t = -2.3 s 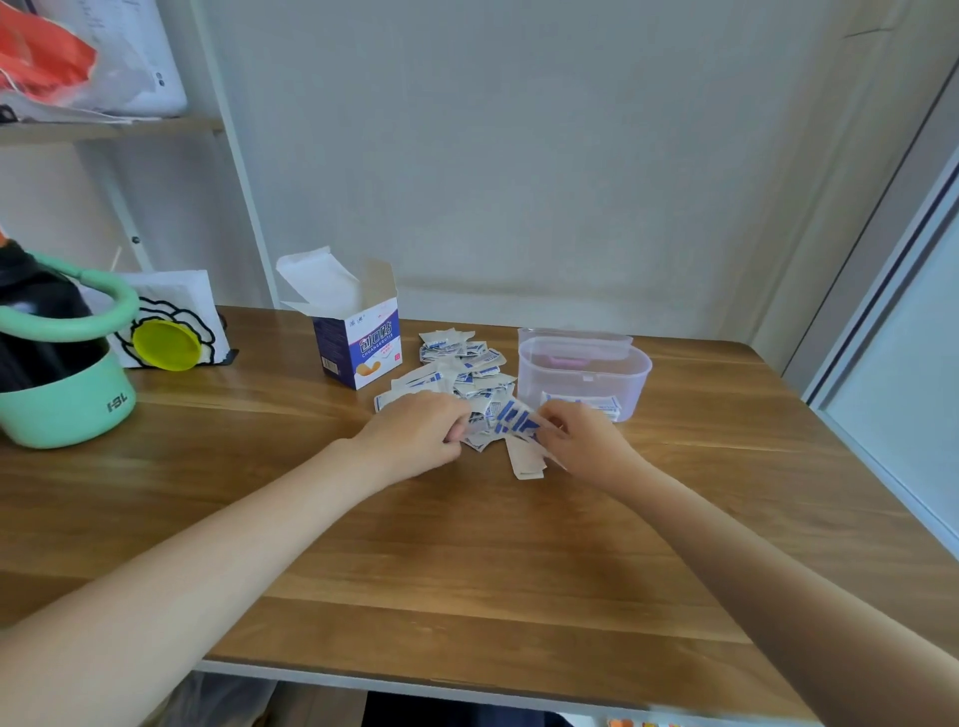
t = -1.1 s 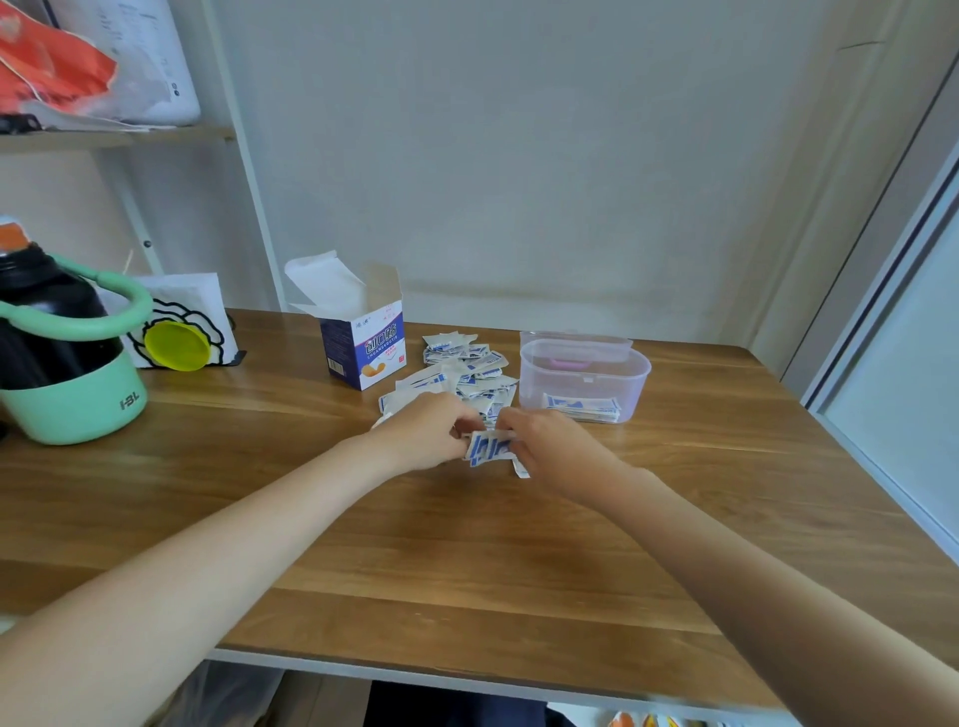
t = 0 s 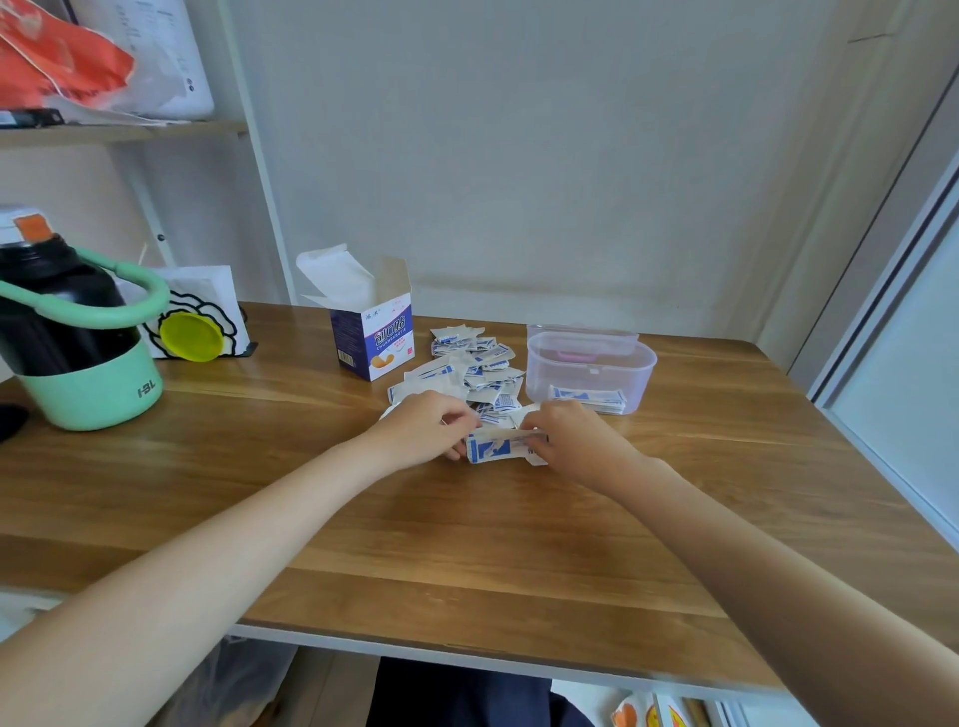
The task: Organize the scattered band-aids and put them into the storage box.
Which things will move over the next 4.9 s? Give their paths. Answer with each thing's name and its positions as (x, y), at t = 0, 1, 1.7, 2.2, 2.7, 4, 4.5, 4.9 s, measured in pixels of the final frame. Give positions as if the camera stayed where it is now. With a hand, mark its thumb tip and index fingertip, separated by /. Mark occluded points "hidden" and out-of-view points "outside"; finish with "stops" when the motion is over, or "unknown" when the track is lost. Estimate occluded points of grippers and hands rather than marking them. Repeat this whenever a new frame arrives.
stack of wrapped band-aids: (502, 445) (589, 342) (588, 364) (585, 381) (584, 383) hidden hidden hidden
stack of wrapped band-aids: hidden hidden hidden hidden hidden (515, 400) (491, 372) (481, 352)
left hand: (475, 417)/(484, 419) (560, 330)/(566, 328) (551, 338)/(561, 337) (571, 358)/(562, 354) (584, 344)/(575, 346) (501, 385)/(485, 392) (480, 382)/(479, 377) (464, 369)/(465, 357)
right hand: (524, 430)/(521, 425) (618, 327)/(615, 328) (624, 345)/(611, 354) (607, 358)/(608, 369) (604, 344)/(608, 356) (519, 382)/(521, 398) (500, 351)/(508, 358) (474, 350)/(470, 352)

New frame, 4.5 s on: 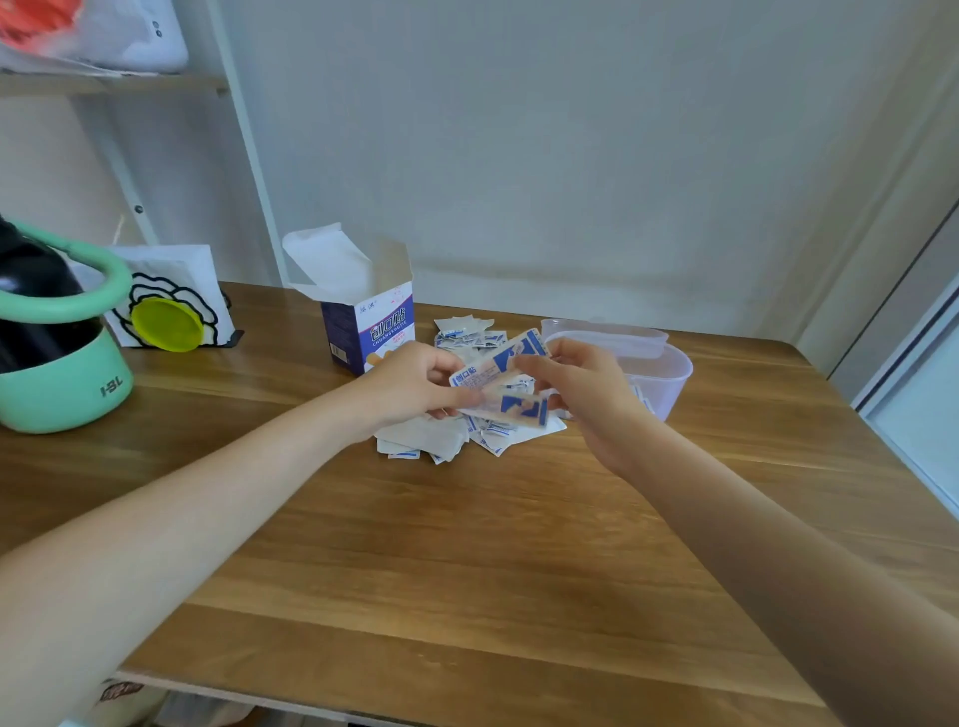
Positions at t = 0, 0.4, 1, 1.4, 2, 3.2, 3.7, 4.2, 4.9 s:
stack of wrapped band-aids: (502, 382) (491, 358) (503, 405) (513, 378) (492, 402) (532, 455) (538, 455) (589, 321) (607, 382)
left hand: (490, 394)/(488, 386) (471, 378)/(473, 363) (448, 410)/(402, 412) (465, 397)/(459, 394) (477, 399)/(471, 396) (516, 449)/(522, 437) (503, 439)/(521, 424) (538, 320)/(536, 303) (581, 343)/(586, 335)
right hand: (513, 359)/(523, 368) (484, 356)/(479, 357) (514, 395)/(510, 400) (515, 370)/(500, 372) (516, 390)/(495, 379) (569, 488)/(553, 473) (575, 450)/(549, 438) (644, 319)/(642, 302) (631, 356)/(635, 360)

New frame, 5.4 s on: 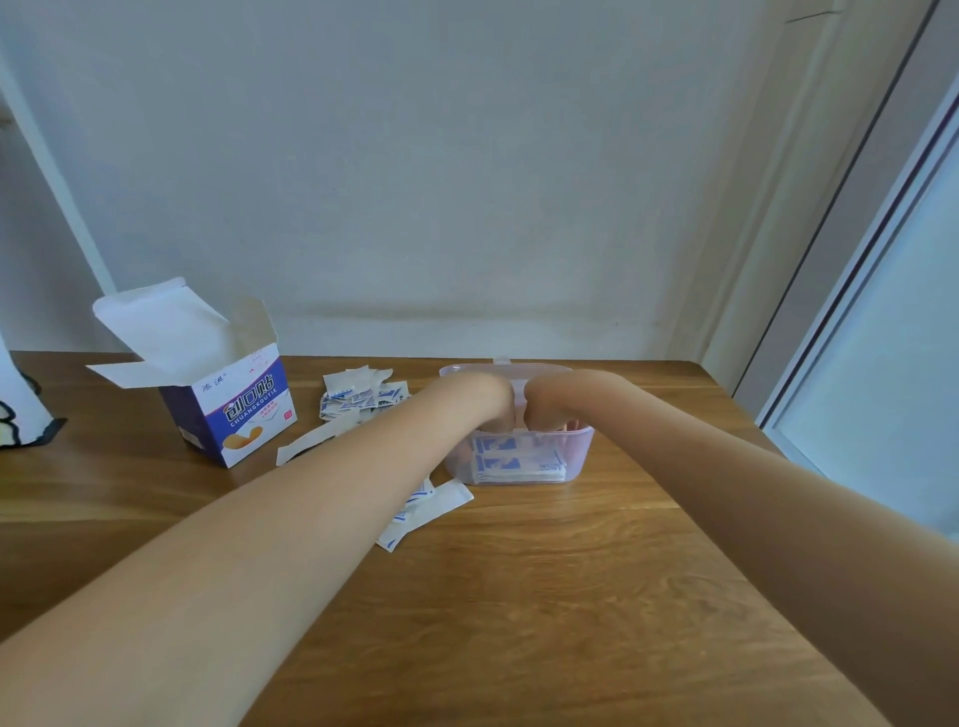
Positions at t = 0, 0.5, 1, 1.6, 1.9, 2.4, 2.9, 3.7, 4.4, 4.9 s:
stack of wrapped band-aids: hidden hidden hidden (354, 521) (358, 497) (336, 459) (420, 438) (387, 540) (396, 499) (426, 487)
left hand: (501, 424)/(485, 414) (508, 404)/(492, 396) (347, 551)/(331, 496) (334, 526)/(327, 531) (356, 507)/(329, 518) (330, 444)/(352, 450) (354, 470)/(378, 496) (308, 508)/(280, 533) (368, 592)/(351, 495) (340, 508)/(335, 505)
right hand: (530, 422)/(535, 419) (539, 404)/(539, 410) (376, 519)/(334, 486) (395, 485)/(383, 499) (381, 481)/(383, 478) (388, 481)/(357, 483) (417, 436)/(394, 365) (395, 531)/(385, 516) (423, 487)/(403, 470) (416, 473)/(403, 483)

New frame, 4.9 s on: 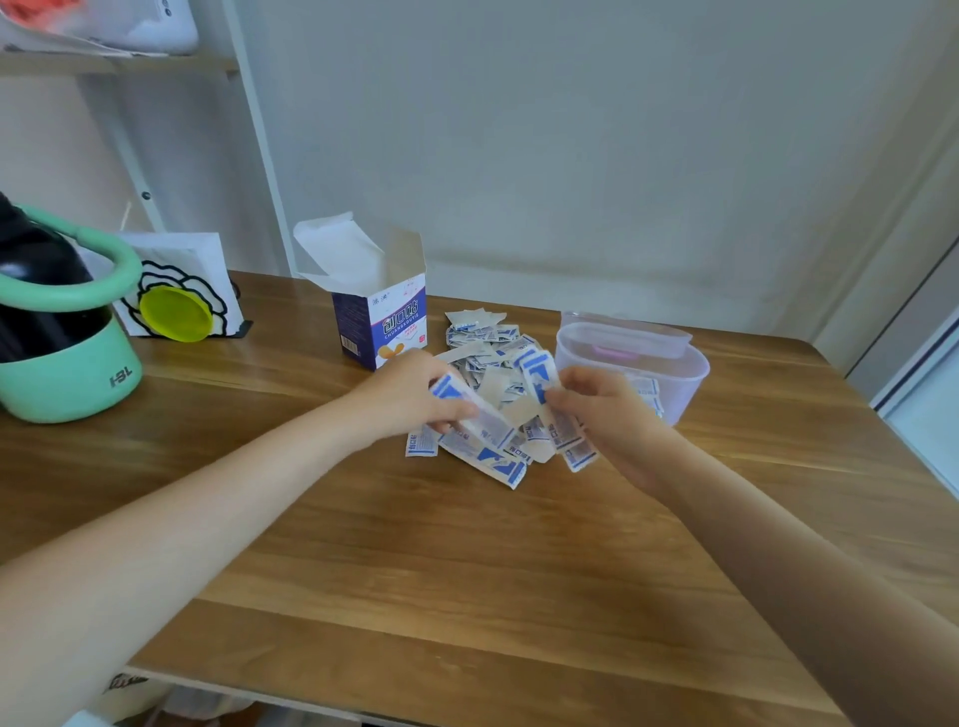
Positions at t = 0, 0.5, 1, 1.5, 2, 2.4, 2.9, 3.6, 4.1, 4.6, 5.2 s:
stack of wrapped band-aids: (551, 402) (520, 429) (516, 392) (485, 452) (498, 400) (513, 379) (516, 441) (548, 453) (563, 376) (615, 372) (621, 382)
left hand: (483, 407)/(475, 406) (472, 461)/(489, 437) (510, 402)/(489, 409) (443, 429)/(450, 428) (404, 378)/(410, 365) (447, 366)/(449, 358) (517, 455)/(509, 426) (520, 436)/(538, 420) (523, 359)/(541, 356) (581, 337)/(587, 343) (605, 352)/(591, 359)
right hand: (544, 390)/(532, 396) (543, 415)/(529, 403) (514, 392)/(503, 388) (497, 434)/(483, 427) (510, 387)/(505, 379) (504, 368)/(487, 366) (535, 440)/(519, 430) (588, 440)/(562, 432) (618, 361)/(605, 373) (656, 371)/(646, 374) (651, 365)/(666, 377)

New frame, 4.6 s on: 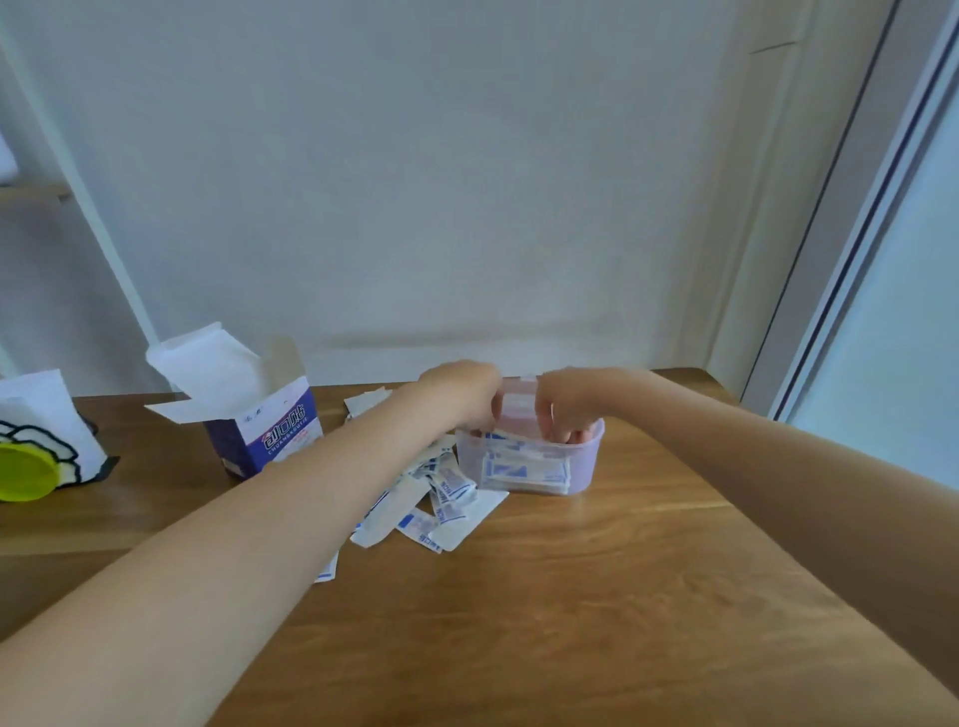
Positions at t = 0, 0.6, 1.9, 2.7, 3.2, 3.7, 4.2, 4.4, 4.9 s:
stack of wrapped band-aids: hidden hidden hidden hidden (406, 504) (428, 537) (419, 498) (474, 558) (404, 514)
left hand: (477, 415)/(488, 418) (507, 424)/(498, 431) (535, 419)/(520, 423) (350, 552)/(351, 511) (373, 545)/(368, 518) (400, 508)/(368, 514) (392, 513)/(394, 496) (349, 553)/(376, 515) (373, 515)/(376, 502)
right hand: (559, 435)/(552, 438) (556, 427)/(570, 439) (547, 425)/(551, 434) (382, 521)/(365, 496) (397, 470)/(393, 480) (412, 498)/(396, 497) (400, 479)/(404, 482) (433, 539)/(442, 541) (392, 492)/(387, 472)

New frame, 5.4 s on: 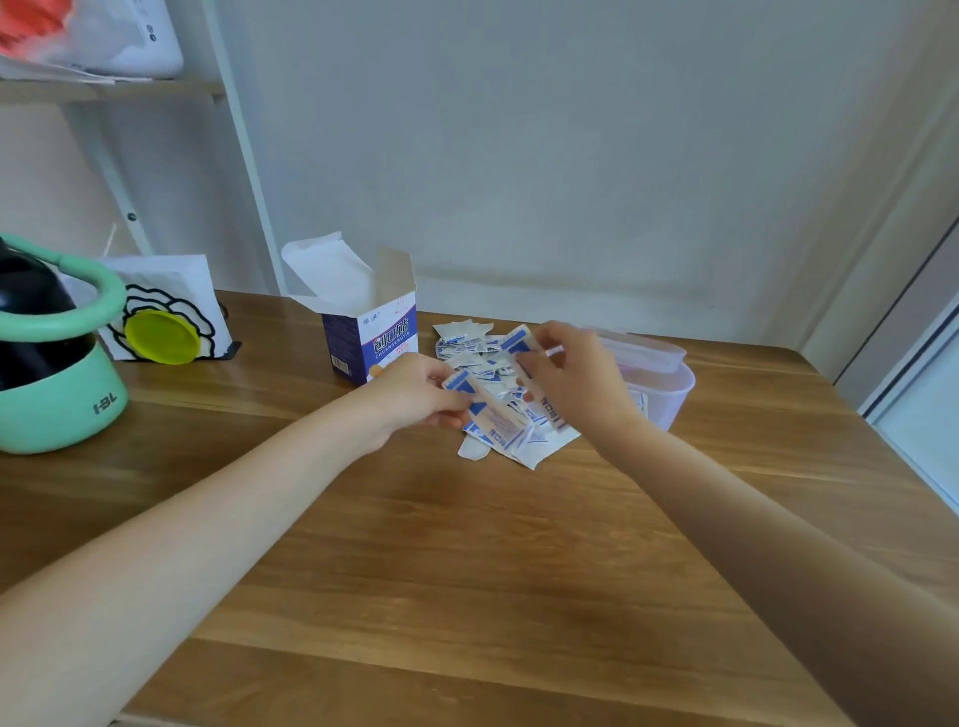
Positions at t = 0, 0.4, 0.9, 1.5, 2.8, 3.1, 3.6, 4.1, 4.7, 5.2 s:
stack of wrapped band-aids: (536, 378) (516, 401) (517, 453) (501, 431) (528, 453) (550, 393) (610, 368) (616, 386) (611, 398) hidden
left hand: (473, 400)/(475, 392) (475, 407)/(487, 395) (476, 449)/(481, 441) (472, 383)/(454, 395) (501, 443)/(523, 420) (509, 371)/(532, 346) (580, 321)/(577, 325) (599, 375)/(586, 379) (596, 375)/(581, 379) (524, 299)/(525, 313)
right hand: (522, 346)/(513, 352) (534, 394)/(522, 373) (521, 443)/(511, 432) (491, 416)/(490, 419) (557, 444)/(539, 438) (589, 383)/(573, 388) (651, 361)/(643, 358) (655, 360)/(638, 362) (622, 372)/(620, 364) (570, 332)/(574, 356)

